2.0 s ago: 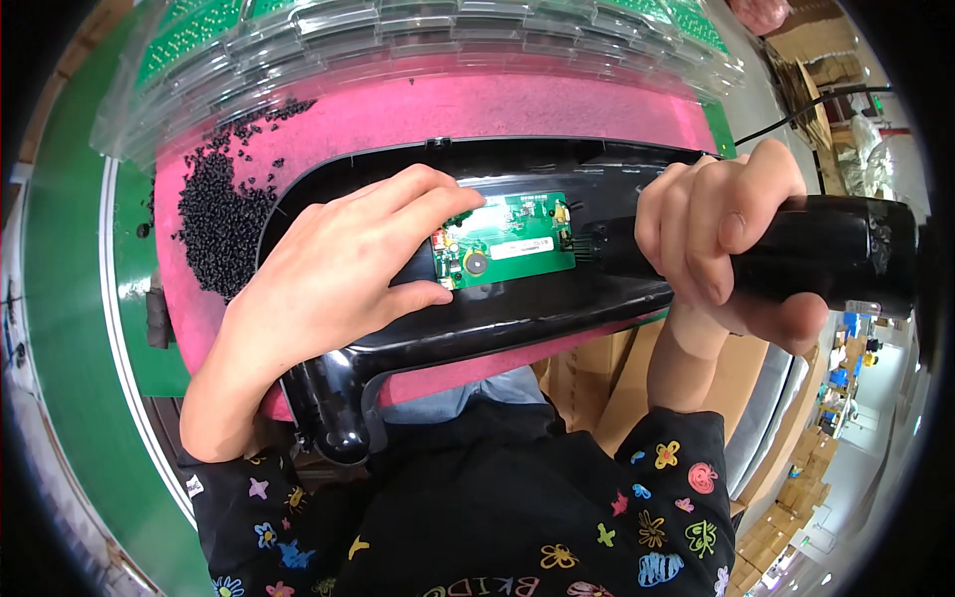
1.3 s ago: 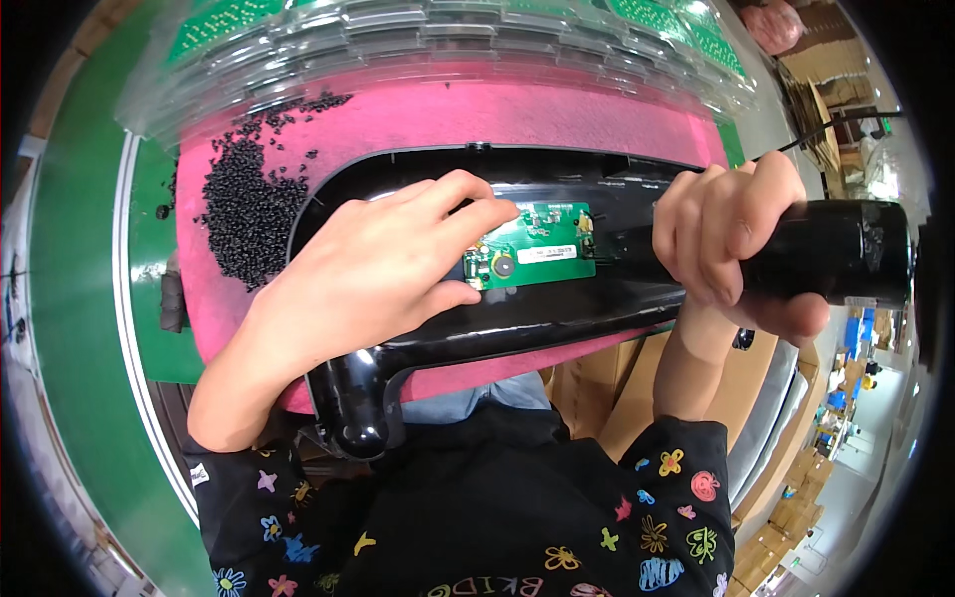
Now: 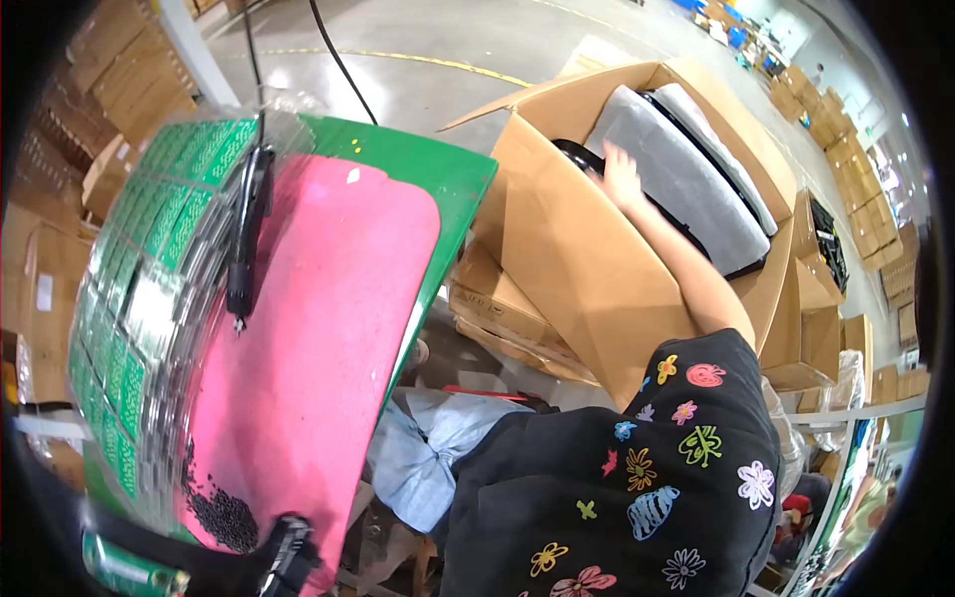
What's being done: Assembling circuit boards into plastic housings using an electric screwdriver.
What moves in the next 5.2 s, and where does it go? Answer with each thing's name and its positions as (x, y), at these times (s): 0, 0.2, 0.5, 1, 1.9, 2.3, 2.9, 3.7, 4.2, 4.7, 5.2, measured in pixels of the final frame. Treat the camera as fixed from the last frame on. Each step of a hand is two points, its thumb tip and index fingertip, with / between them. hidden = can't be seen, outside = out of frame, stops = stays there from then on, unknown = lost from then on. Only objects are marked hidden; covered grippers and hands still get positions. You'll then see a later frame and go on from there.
black plastic housing: (172, 560) (157, 594) outside outside stops
green circuit board: (134, 570) hidden hidden hidden outside stops
black plastic housing: (582, 158) (613, 210) (657, 211) (605, 137) (412, 261) (303, 350) (321, 361) (311, 378) stops
green circuit board: hidden hidden hidden (106, 300) (106, 300) (106, 300) (106, 300) (136, 260) (101, 250) (178, 370) (253, 393)
left hand: outside/(181, 596) outside outside outside unknown
right hand: (606, 166)/(617, 134) (575, 232)/(582, 200) (367, 180)/(379, 126) (603, 161)/(615, 140) (429, 405)/(421, 406) (365, 487)/(351, 492) (138, 306)/(124, 295) (156, 244)/(119, 261) (133, 256)/(75, 243) (212, 404)/(124, 285) (296, 353)/(253, 298)

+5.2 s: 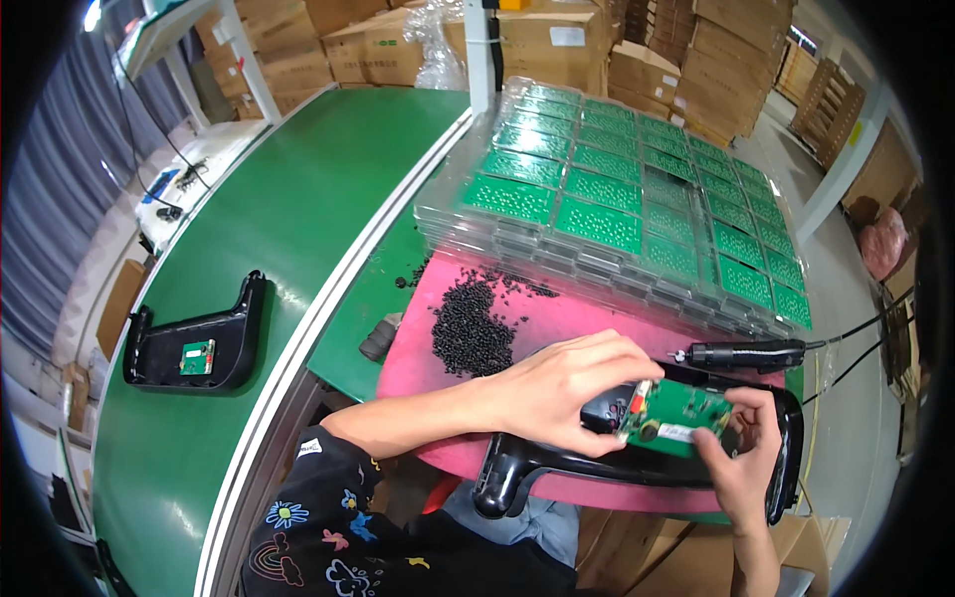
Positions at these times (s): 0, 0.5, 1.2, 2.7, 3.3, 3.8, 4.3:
green circuit board: (679, 418) (622, 499) (639, 410) (630, 436) (631, 411) stops
left hand: (618, 440)/(658, 367) (552, 488)/(606, 453) (578, 424)/(605, 376) (565, 445)/(598, 397) (571, 423)/(599, 378) stops
right hand: (693, 440)/(729, 393) (658, 515)/(664, 501) (662, 456)/(683, 413) (662, 468)/(682, 425) (659, 443)/(682, 403) unknown

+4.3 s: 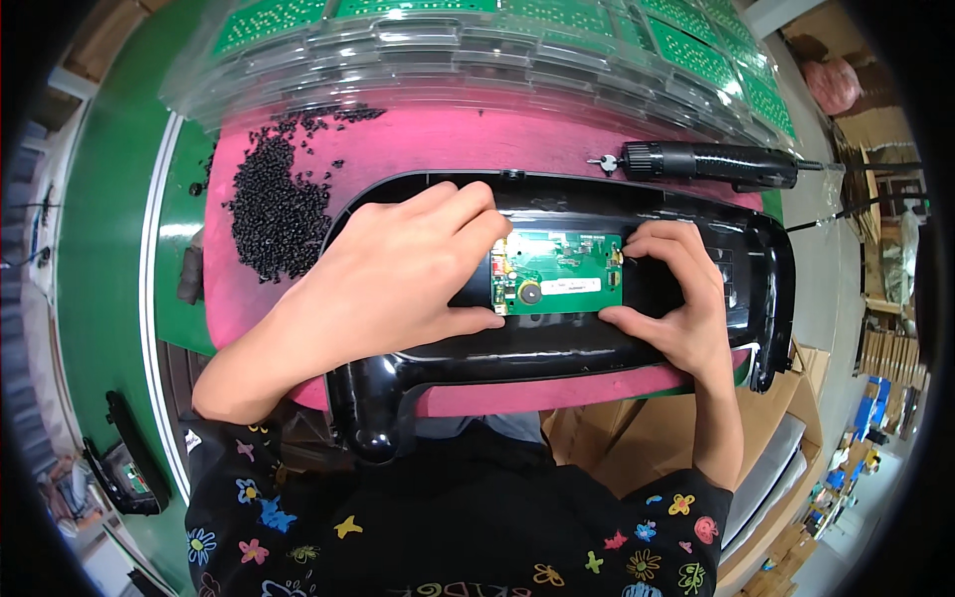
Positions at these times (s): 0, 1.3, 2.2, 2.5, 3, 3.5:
black electric screwdriver: (706, 163) (713, 157) (765, 382) (729, 418) (784, 318) (772, 277)
handful of small black screws: hidden (346, 140) (504, 240) (512, 249) hidden hidden
left hand: (470, 308)/(496, 235) (346, 156)/(342, 148) (490, 248)/(495, 222) (500, 258)/(504, 234) (499, 256)/(463, 258) (492, 310)/(494, 284)
right hand: (612, 310)/(635, 253) (757, 158)/(790, 149) (880, 441)/(897, 362) (785, 549)/(862, 435) (822, 308)/(824, 239) (782, 239)/(780, 201)

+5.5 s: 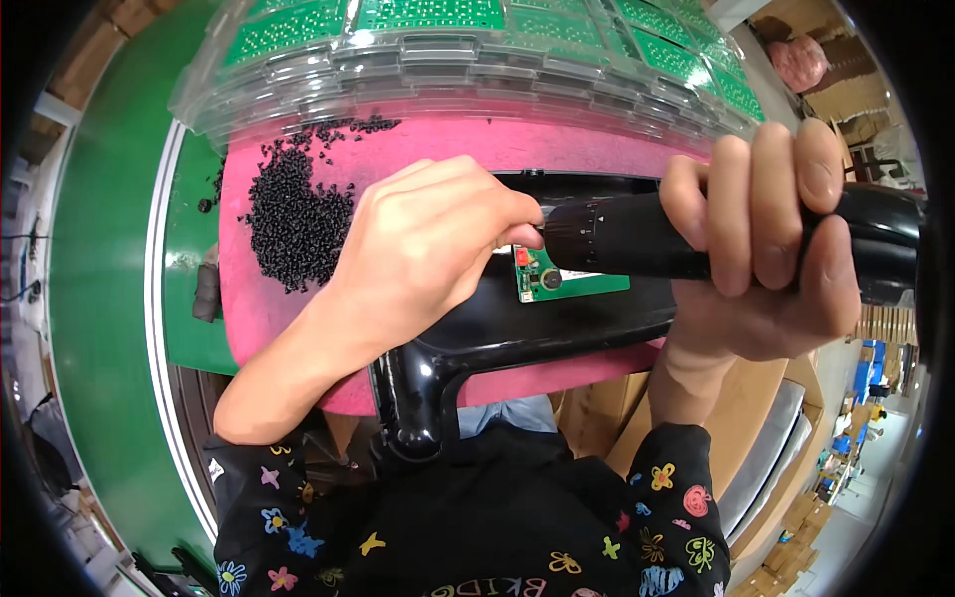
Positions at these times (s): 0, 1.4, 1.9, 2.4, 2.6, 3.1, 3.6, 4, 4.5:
black electric screwdriver: (724, 239) (703, 226) (715, 272) (710, 297) (705, 288) (689, 284) (718, 265) (734, 263) (741, 234)
handful of small black screws: (537, 227) hidden (532, 276) hidden hidden hidden (550, 276) (550, 275) (538, 278)
left hand: (505, 228)/(520, 210) (513, 265)/(503, 244) (523, 284)/(515, 260) (525, 248)/(489, 250) (532, 248)/(500, 239) (522, 263)/(497, 244) (532, 297)/(515, 269) (533, 290)/(520, 269) (526, 293)/(518, 266)
right hand: (836, 244)/(817, 177) (703, 215)/(685, 185) (817, 309)/(804, 247) (665, 362)/(691, 268) (655, 365)/(681, 271) (623, 345)/(652, 254) (831, 283)/(813, 232) (842, 269)/(816, 225) (767, 223)/(731, 180)

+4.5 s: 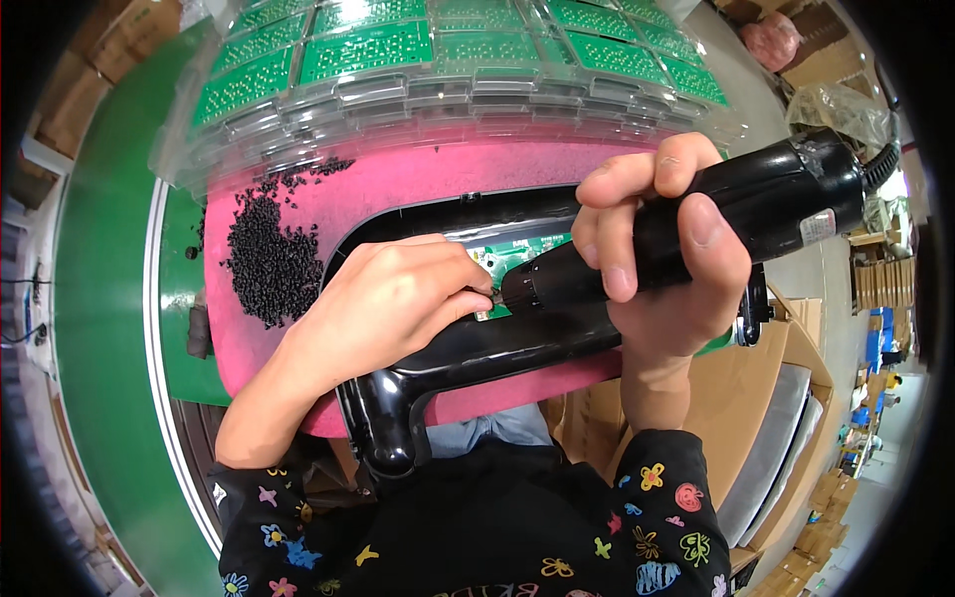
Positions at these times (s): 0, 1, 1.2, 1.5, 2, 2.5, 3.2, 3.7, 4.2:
black electric screwdriver: (686, 224) (736, 237) (730, 239) (716, 196) (642, 141) stops
black plastic housing: (534, 291) (534, 291) (534, 291) (528, 292) (535, 313) (195, 209) (100, 375) outside outside
green circuit board: (522, 266) (522, 266) (522, 266) (524, 279) (536, 318) (170, 314) (90, 415) (99, 459) hidden
left hand: (484, 311)/(473, 286) (471, 275)/(461, 267) (426, 217)/(417, 203) (415, 233)/(422, 198) (430, 267)/(413, 256) (129, 398)/(115, 380) (110, 429)/(111, 420) (294, 395)/(294, 397) (453, 423)/(462, 427)
right hand: (697, 207)/(656, 169) (703, 244)/(694, 210) (703, 250)/(691, 210) (716, 183)/(690, 171) (787, 196)/(757, 149) (849, 417)/(856, 369) (745, 285)/(742, 269) (784, 325)/(786, 317) (665, 422)/(692, 417)

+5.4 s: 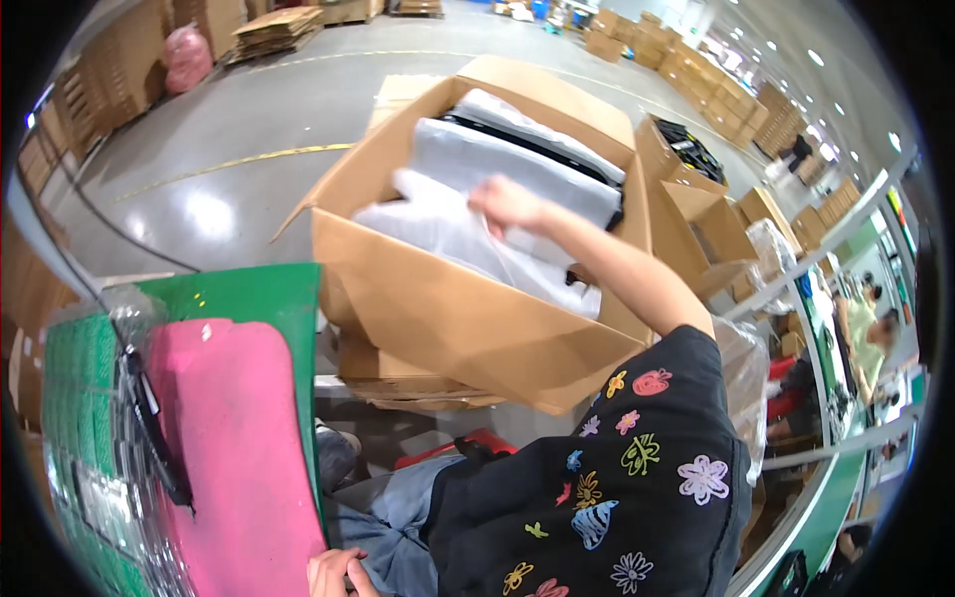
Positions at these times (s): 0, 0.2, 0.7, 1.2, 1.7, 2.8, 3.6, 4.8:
white foam sheet: (463, 239) (475, 163) (532, 93) (521, 103) stops
black plastic housing: hidden (472, 270) (472, 270) (472, 270) (464, 234) (271, 531) (265, 545) (265, 545)
green circuit board: hidden hidden hidden hidden hidden (86, 457) (131, 569) (272, 586)
left hand: (353, 557)/(357, 551) (339, 558)/(345, 553) (328, 549)/(335, 542) (321, 530)/(323, 526) (342, 530)/(341, 531) (231, 578)/(225, 581) outside/(176, 594) outside/(256, 596)
right hand: (468, 201)/(477, 218) (533, 17)/(524, 37) (515, 142)/(545, 110) (488, 209)/(484, 177) (434, 242)/(452, 241) (101, 435)/(96, 435) (114, 543)/(109, 539) (313, 552)/(250, 530)

